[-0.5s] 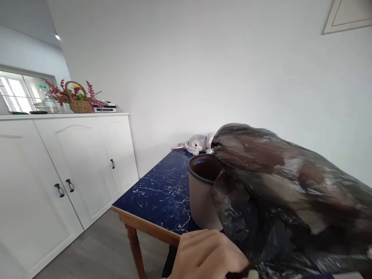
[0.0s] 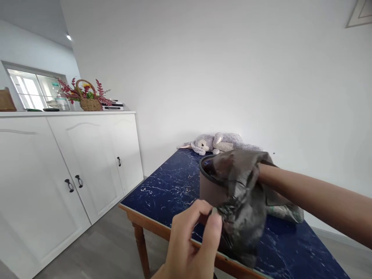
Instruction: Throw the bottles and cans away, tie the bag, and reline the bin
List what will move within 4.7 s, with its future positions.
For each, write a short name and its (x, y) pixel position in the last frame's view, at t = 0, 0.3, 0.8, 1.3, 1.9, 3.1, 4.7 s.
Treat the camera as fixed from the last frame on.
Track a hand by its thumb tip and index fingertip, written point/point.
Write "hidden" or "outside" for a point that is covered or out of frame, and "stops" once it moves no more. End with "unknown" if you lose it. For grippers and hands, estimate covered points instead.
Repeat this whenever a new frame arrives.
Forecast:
black plastic bin liner: (241, 198) (224, 182) (210, 161) (225, 168) (227, 178) (222, 181) (228, 188)
left hand: (212, 212)/(215, 231) (175, 177)/(181, 196) (153, 135)/(157, 138) (167, 139)/(167, 142) (224, 166)/(223, 157) (203, 150)/(198, 153) (184, 198)/(184, 191)

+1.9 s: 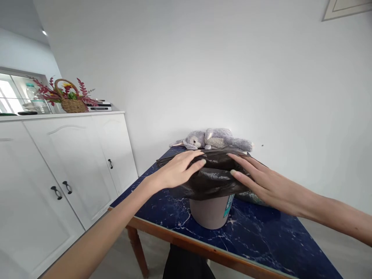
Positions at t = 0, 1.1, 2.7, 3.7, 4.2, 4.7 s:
black plastic bin liner: (210, 174) (209, 177) (213, 183) (229, 187) (249, 195) (271, 203)
mauve plastic waste bin: (210, 201) (210, 201) (210, 201) (227, 206) (243, 215) (261, 225)
left hand: (204, 162)/(206, 153) (189, 148)/(186, 151) (174, 196)/(174, 189) stops
right hand: (236, 176)/(228, 154) (239, 153)/(226, 163) (197, 183)/(200, 179) (239, 196)/(252, 202) unknown

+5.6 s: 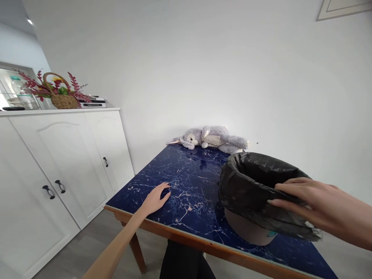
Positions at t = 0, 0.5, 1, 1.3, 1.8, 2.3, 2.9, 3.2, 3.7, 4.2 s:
black plastic bin liner: (263, 194) (276, 196) (294, 199) stops
mauve plastic waste bin: (253, 214) (266, 220) (282, 228) stops
left hand: (171, 193)/(171, 188) (170, 194)/(171, 188) (172, 196)/(173, 188) (177, 204)/(174, 191) (176, 201)/(173, 191) (167, 196)/(170, 194) (165, 196)/(167, 195) stops

